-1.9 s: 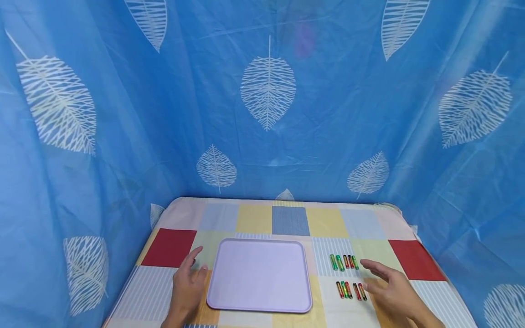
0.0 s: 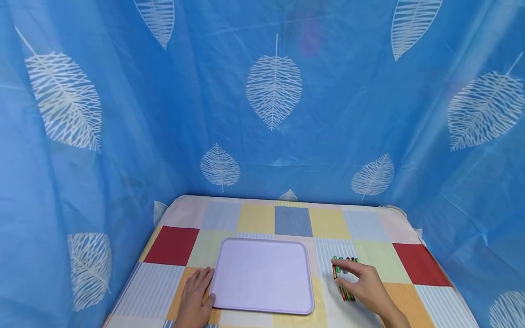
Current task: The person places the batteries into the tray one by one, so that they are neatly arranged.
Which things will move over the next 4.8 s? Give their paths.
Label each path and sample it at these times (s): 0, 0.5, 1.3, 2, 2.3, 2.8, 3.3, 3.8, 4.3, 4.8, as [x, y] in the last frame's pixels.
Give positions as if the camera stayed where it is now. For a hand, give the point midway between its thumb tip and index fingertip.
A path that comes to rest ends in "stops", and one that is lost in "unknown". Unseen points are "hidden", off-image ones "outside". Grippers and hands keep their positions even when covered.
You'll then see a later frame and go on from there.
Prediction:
black and orange battery: [335, 272] [295, 259] [253, 254] [227, 266] [222, 269] [220, 269] stops
right hand: [335, 272] [296, 261] [252, 255] [225, 266] [221, 270] [218, 271] [215, 271] [221, 270] [240, 267] [267, 268]

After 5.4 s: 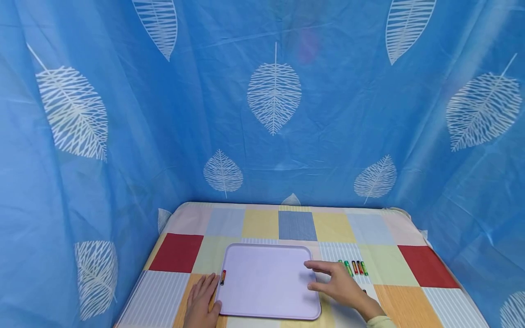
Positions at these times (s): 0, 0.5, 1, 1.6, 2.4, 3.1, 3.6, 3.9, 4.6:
red and black battery: [366, 297] [366, 297] [366, 297] [366, 297] [365, 292] [330, 271] [305, 266] [291, 266] [263, 266]
right hand: [308, 278] [336, 281] [359, 288] [364, 296] [363, 293] [331, 273] [305, 268] [291, 268] [264, 268]

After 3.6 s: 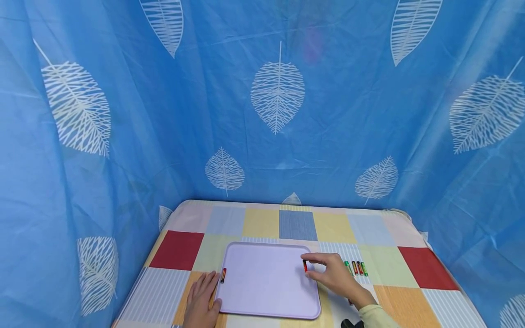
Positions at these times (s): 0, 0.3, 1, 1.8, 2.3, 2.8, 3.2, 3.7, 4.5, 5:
red and black battery: [305, 266] [291, 266] [264, 266] [242, 268] [232, 271] [228, 272] stops
right hand: [305, 268] [291, 267] [264, 267] [240, 269] [230, 272] [226, 275] [224, 275] [228, 271] [258, 268] [281, 271]

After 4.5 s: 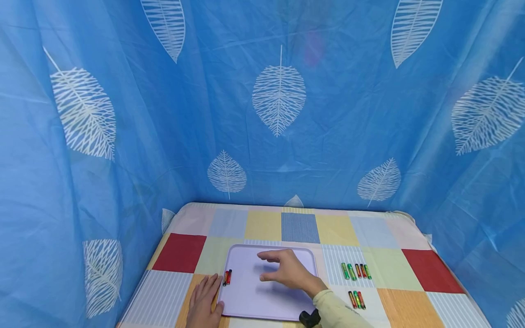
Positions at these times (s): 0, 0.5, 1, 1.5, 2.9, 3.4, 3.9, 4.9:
red battery: [362, 300] hidden hidden hidden [361, 297] [347, 282] [306, 272] [262, 270]
right hand: [260, 269] [284, 273] [308, 277] [334, 282] [357, 300] [345, 286] [306, 275] [261, 271]

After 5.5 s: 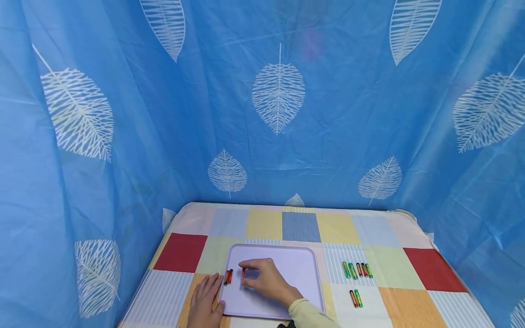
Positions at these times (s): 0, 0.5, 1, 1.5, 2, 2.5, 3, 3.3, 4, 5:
red battery: [244, 274] [237, 274] [235, 275] stops
right hand: [241, 275] [233, 276] [231, 278] [230, 279] [239, 276] [260, 273] [288, 278] [305, 282] [339, 288] [356, 300]

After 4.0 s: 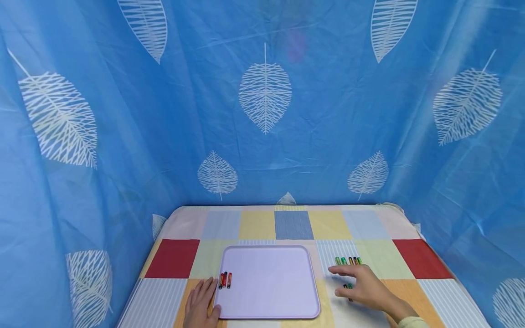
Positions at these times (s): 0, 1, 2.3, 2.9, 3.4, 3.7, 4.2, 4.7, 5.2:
green battery: [352, 291] [352, 291] [336, 279] [311, 273] [293, 272] [281, 273] [263, 273] [247, 275] [237, 278]
right hand: [333, 282] [350, 293] [334, 280] [311, 275] [293, 274] [281, 274] [263, 274] [247, 276] [236, 279]

